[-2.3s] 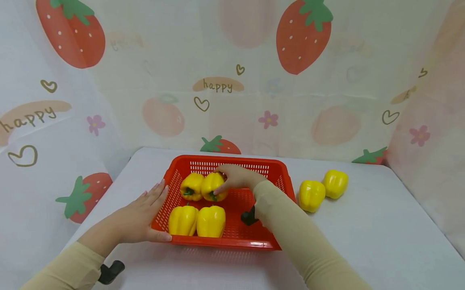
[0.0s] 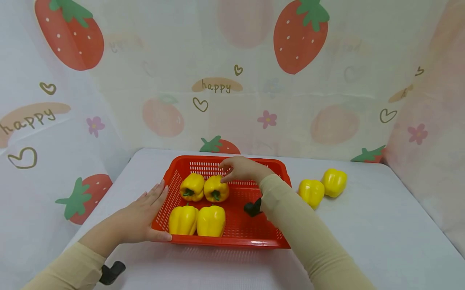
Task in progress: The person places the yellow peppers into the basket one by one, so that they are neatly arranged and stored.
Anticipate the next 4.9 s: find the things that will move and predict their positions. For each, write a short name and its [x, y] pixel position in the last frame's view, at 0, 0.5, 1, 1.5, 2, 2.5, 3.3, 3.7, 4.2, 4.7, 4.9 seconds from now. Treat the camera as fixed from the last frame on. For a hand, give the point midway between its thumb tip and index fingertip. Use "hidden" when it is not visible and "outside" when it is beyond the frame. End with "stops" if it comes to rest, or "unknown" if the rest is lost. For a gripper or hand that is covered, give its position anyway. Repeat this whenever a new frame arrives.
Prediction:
right hand: [218, 173] [224, 169] [239, 160] [258, 153] [279, 156] [295, 163] [310, 178] [308, 185] [303, 190] [299, 191] [298, 191]

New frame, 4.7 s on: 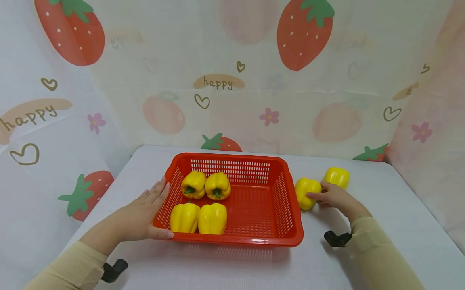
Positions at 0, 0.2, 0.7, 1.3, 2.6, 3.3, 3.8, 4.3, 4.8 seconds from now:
yellow bell pepper: [308, 194] [307, 194] [307, 194] [310, 191] [311, 160] [273, 161] [251, 171] [240, 184] [236, 195]
right hand: [301, 190] [300, 189] [301, 187] [305, 184] [304, 156] [269, 157] [249, 166] [238, 177] [235, 187]

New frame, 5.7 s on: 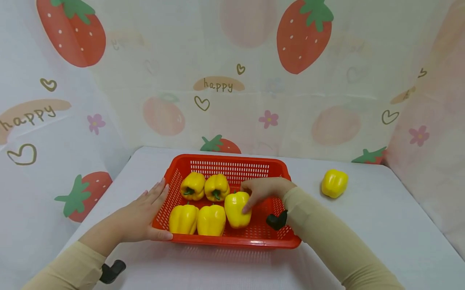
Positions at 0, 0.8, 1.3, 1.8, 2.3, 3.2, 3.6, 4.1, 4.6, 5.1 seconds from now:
yellow bell pepper: [238, 209] [239, 217] [240, 222] stops
right hand: [238, 200] [240, 207] [242, 212] [242, 211] [240, 200] [267, 170] [293, 159] [318, 159] [329, 164] [333, 170]

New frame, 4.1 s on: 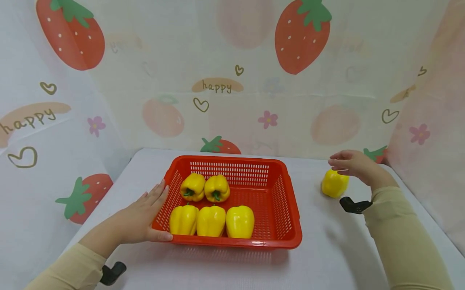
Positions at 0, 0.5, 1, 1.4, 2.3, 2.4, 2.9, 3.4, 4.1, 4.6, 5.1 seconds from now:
yellow bell pepper: [335, 184] [335, 184] [335, 184] [334, 183] [334, 185] [334, 185] [333, 187] [332, 189] [332, 194] [333, 197] [332, 201]
right hand: [318, 159] [329, 164] [334, 170] [333, 172] [327, 176] [326, 176] [326, 178] [326, 175] [328, 181] [327, 188] [325, 191]

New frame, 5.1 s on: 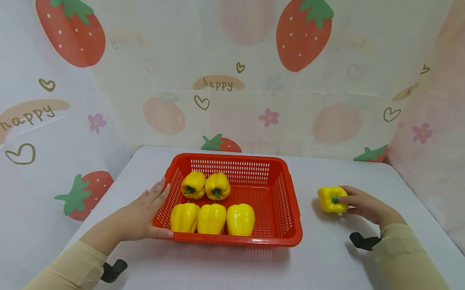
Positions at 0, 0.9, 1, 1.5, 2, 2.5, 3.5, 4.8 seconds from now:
yellow bell pepper: [333, 200] [330, 202] [330, 202] [331, 181] [311, 165] [290, 158] [250, 167] [239, 184]
right hand: [325, 189] [321, 194] [321, 193] [320, 175] [302, 159] [281, 155] [246, 163] [235, 179]

